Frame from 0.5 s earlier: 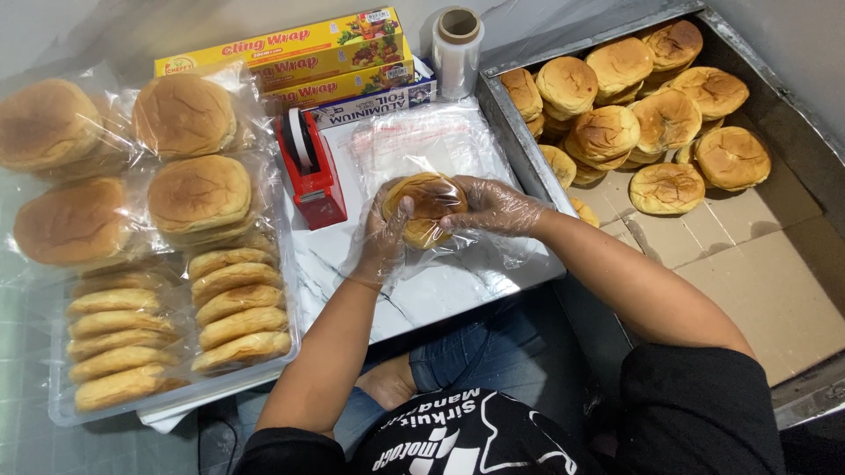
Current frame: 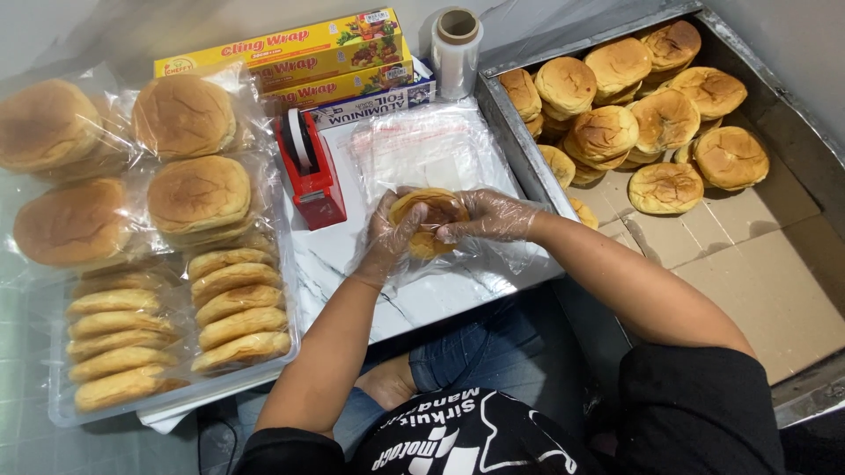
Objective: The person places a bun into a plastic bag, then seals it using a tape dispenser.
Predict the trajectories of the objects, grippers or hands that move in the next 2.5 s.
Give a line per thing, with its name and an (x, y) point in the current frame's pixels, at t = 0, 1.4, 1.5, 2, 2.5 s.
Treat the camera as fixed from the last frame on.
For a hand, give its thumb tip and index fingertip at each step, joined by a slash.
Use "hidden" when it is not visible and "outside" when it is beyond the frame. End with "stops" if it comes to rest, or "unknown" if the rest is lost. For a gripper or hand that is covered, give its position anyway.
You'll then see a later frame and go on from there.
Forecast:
bun in clear plastic bag: (428, 222) (435, 205) (433, 204) (422, 204) (443, 224)
left hand: (431, 197)/(418, 196) (443, 201)/(432, 187) (435, 198)/(425, 186) (419, 196)/(412, 183) (446, 219)/(441, 196)
right hand: (431, 238)/(429, 225) (448, 203)/(446, 145) (457, 184)/(454, 138) (427, 186)/(418, 182) (448, 181)/(428, 166)

